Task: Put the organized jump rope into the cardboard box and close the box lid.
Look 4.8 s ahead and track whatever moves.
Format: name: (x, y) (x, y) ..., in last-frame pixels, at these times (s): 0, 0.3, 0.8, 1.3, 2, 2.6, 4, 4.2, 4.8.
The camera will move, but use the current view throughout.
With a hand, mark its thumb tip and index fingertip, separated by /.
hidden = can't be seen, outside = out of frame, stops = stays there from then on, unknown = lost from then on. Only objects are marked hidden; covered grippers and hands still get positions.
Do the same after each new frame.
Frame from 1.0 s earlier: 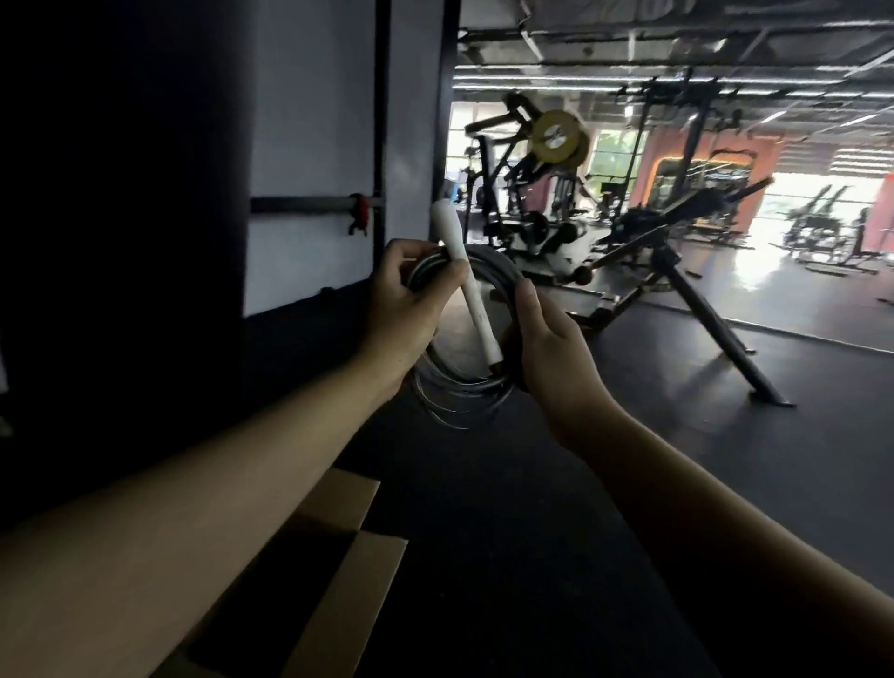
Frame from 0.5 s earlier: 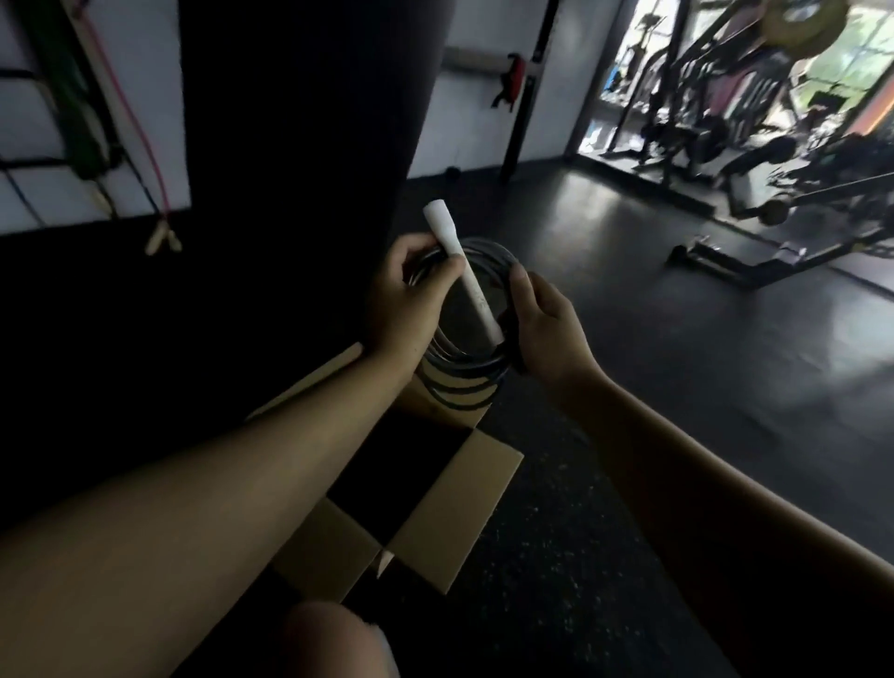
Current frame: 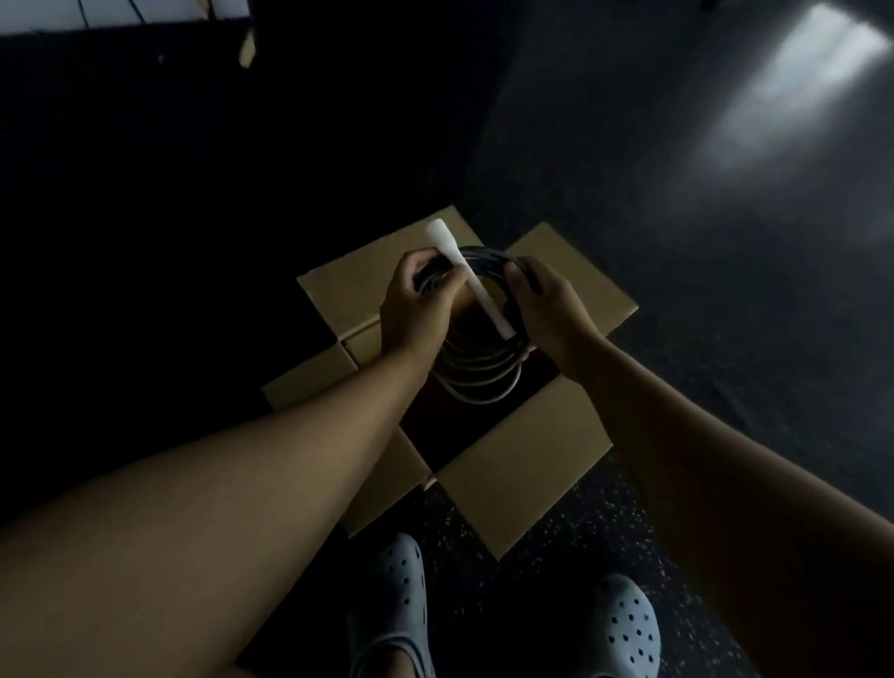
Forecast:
coiled jump rope with white handle: (476, 310) (460, 342) (448, 365) (457, 347) stops
brown cardboard box: (454, 384) (454, 384) (454, 384) (454, 384) (454, 384) (454, 384) (467, 367) stops
left hand: (464, 271)/(450, 259) (452, 324)/(434, 309) (439, 359)/(428, 345) (446, 305)/(430, 301) (349, 349)/(259, 352) (344, 356)/(267, 370) (455, 378)/(429, 332) (458, 359)/(437, 309) (401, 282)/(373, 234)
right hand: (510, 266)/(499, 272) (483, 312)/(477, 310) (452, 360)/(457, 339) (477, 298)/(480, 292) (530, 274)/(542, 254) (532, 284)/(563, 243) (459, 355)/(469, 323) (460, 354)/(469, 320) (509, 432)/(520, 385)

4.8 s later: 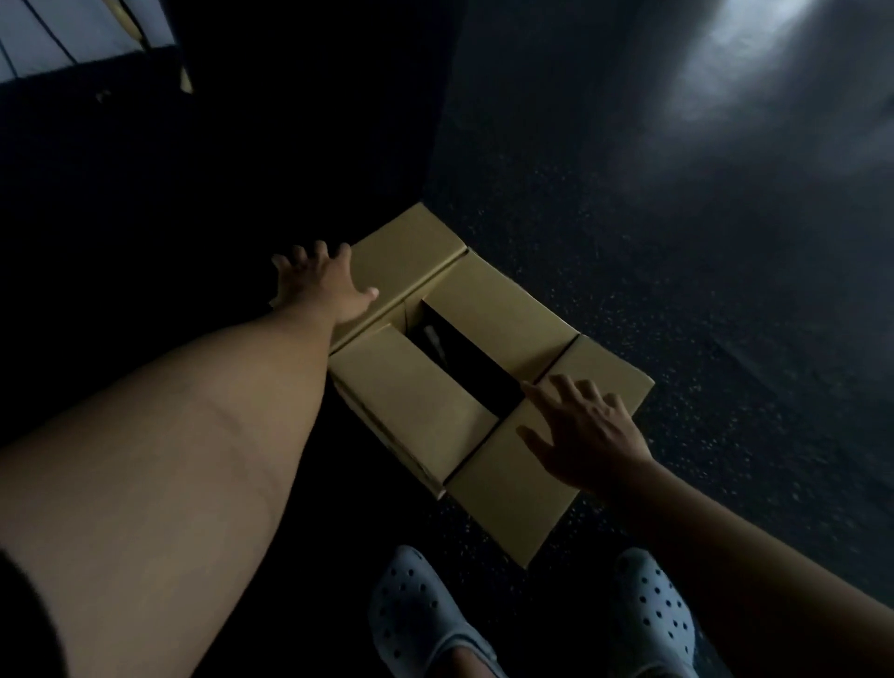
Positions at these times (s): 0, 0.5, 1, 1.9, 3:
left hand: (378, 289)/(341, 242) (391, 277)/(351, 233) (423, 260)/(400, 230) (450, 355)/(448, 338) (441, 324)/(430, 318)
right hand: (516, 428)/(520, 377) (541, 466)/(506, 413) (571, 442)/(552, 410) (457, 355)/(434, 334) (456, 315)/(444, 309)

